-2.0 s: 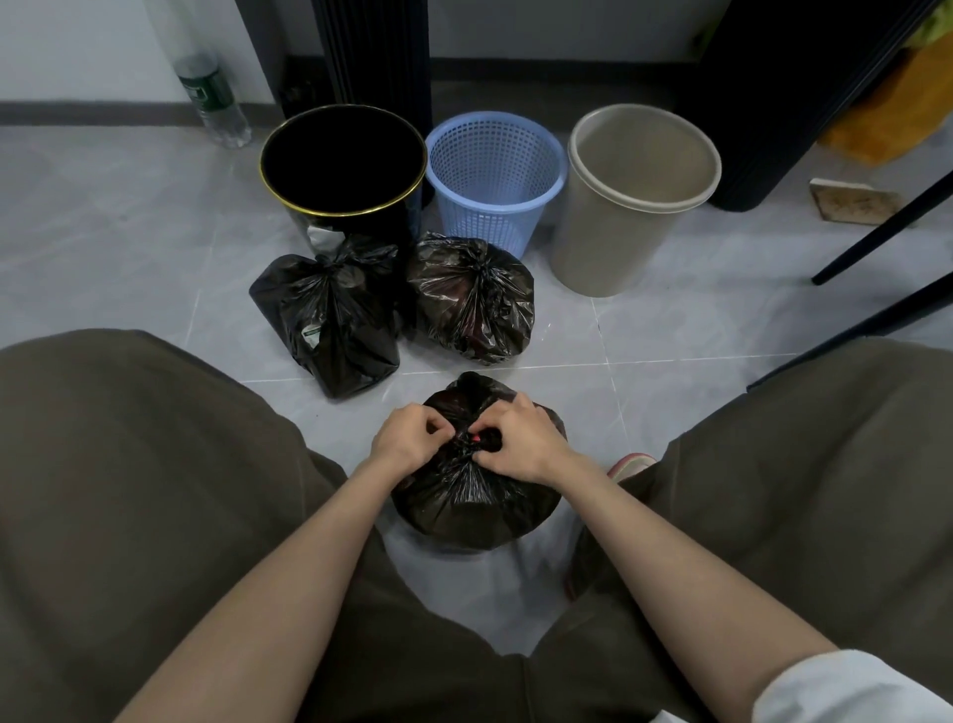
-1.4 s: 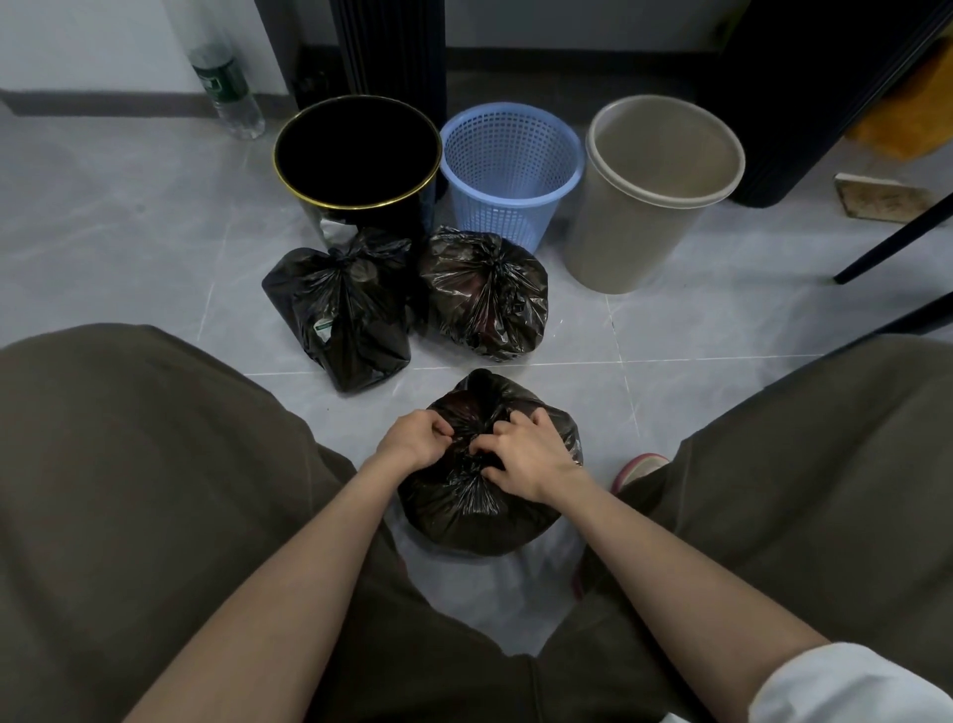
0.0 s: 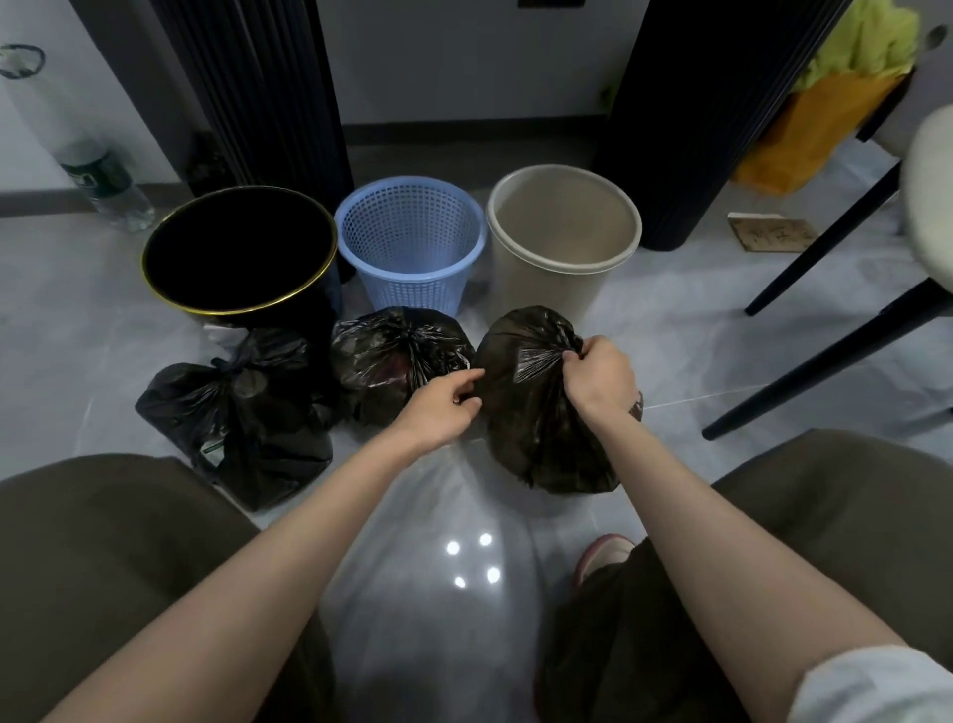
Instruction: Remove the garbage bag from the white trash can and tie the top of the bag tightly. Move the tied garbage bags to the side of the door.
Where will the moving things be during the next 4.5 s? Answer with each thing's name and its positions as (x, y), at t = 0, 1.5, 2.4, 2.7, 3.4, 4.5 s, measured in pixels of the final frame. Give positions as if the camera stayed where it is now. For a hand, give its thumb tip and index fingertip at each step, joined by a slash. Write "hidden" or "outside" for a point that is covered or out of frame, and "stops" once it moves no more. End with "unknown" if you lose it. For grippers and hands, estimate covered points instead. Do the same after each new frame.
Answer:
round black garbage bag: (399, 362) (399, 362) (401, 367) (409, 371) (388, 380) outside
left hand: (480, 397)/(484, 365) (301, 220)/(316, 200) (216, 373)/(221, 344) (223, 376)/(233, 356) (184, 397)/(194, 386) unknown
right hand: (572, 349)/(577, 358) (408, 270)/(399, 261) (402, 343)/(400, 319) (402, 344)/(406, 321) (372, 326)/(376, 316) unknown

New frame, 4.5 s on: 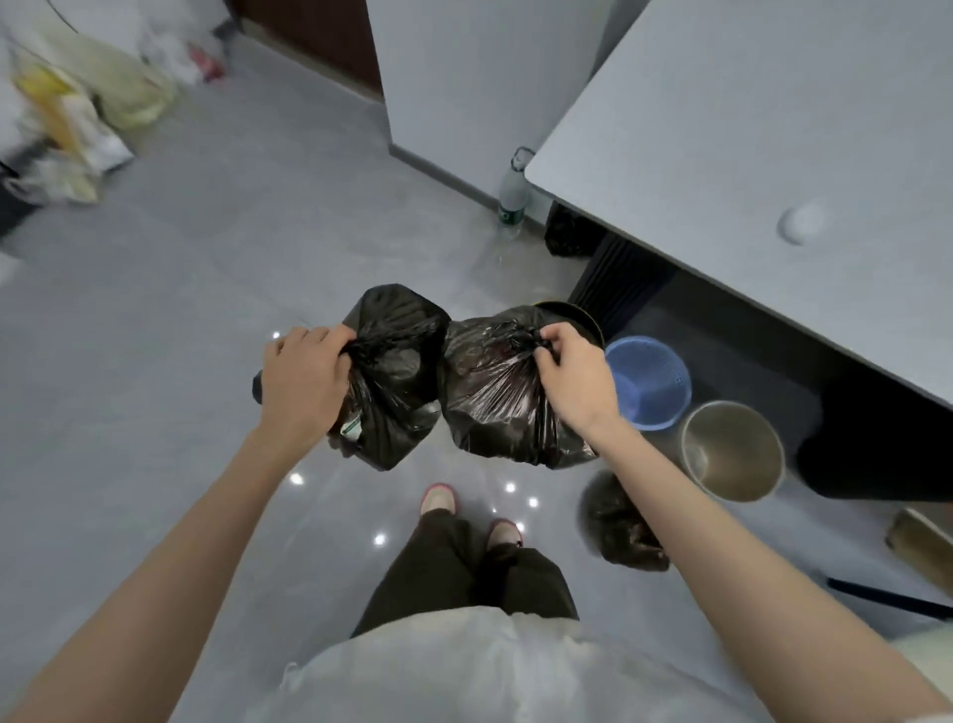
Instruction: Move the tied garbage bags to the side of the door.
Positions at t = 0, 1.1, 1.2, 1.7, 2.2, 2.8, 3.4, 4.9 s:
black garbage bag with white scrap: (384, 376) (190, 175) (200, 156) (248, 67) (309, 58) (362, 128) (380, 173) (385, 181)
round black garbage bag: (514, 385) (316, 185) (319, 170) (344, 91) (376, 84) (414, 156) (424, 196) (425, 201)
left hand: (338, 350)/(346, 334) (110, 84)/(123, 82) (123, 61)/(136, 59) outside outside (345, 66)/(345, 64) (369, 126)/(370, 127) outside
right hand: (541, 344)/(542, 329) (295, 97)/(309, 95) (299, 81)/(312, 80) (326, 4)/(337, 7) (367, 4)/(378, 11) (416, 105)/(421, 109) (417, 160)/(428, 163) outside

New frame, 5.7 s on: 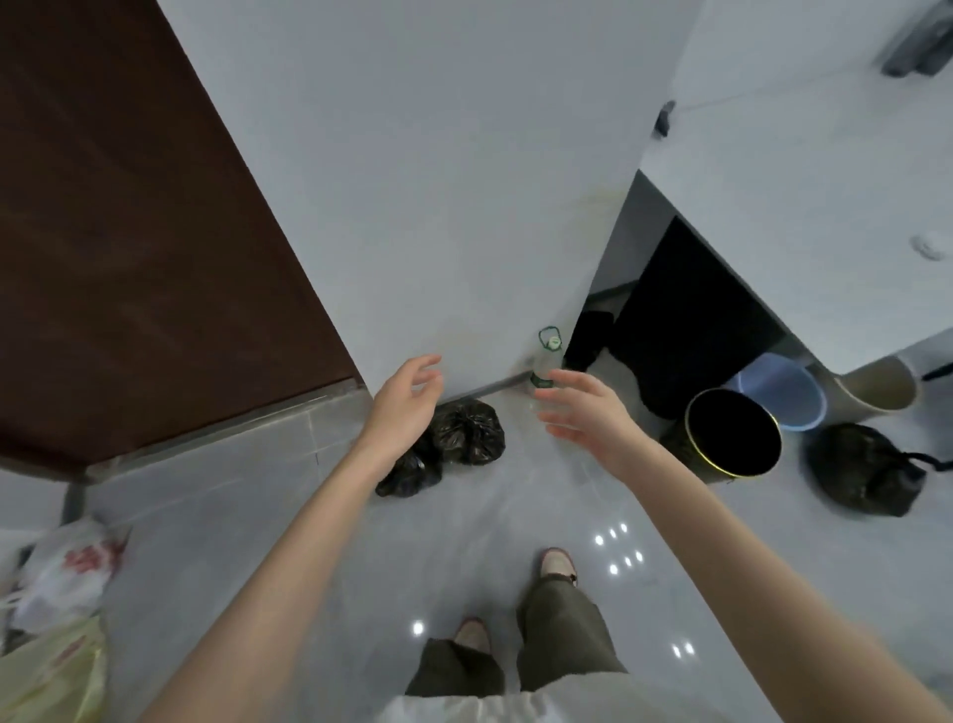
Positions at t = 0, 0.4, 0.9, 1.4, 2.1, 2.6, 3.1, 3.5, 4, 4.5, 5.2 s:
large black garbage bag: (864, 468) (864, 468) (864, 468) (864, 468) (864, 468) (864, 468) (863, 468) (842, 473) (851, 473) (922, 454) outside
left hand: (438, 374)/(442, 353) (649, 439)/(649, 419) outside outside outside outside (918, 452)/(910, 451) (881, 458)/(875, 458) (887, 455)/(879, 452) outside outside
right hand: (540, 396)/(545, 376) (764, 485)/(756, 460) outside outside outside outside (919, 447)/(909, 445) (892, 462)/(893, 453) (908, 461)/(902, 458) outside outside

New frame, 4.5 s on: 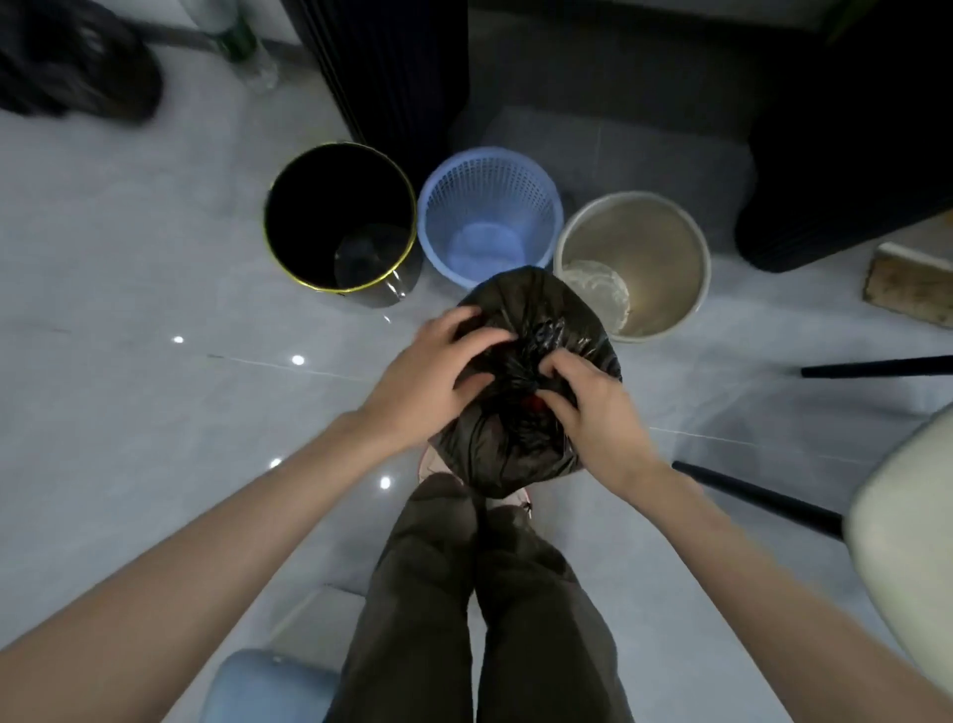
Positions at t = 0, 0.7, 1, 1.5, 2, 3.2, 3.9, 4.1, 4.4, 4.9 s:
large black garbage bag: (521, 382) (132, 383) outside outside outside (124, 18) (179, 70) (187, 72) (204, 82) (212, 96)

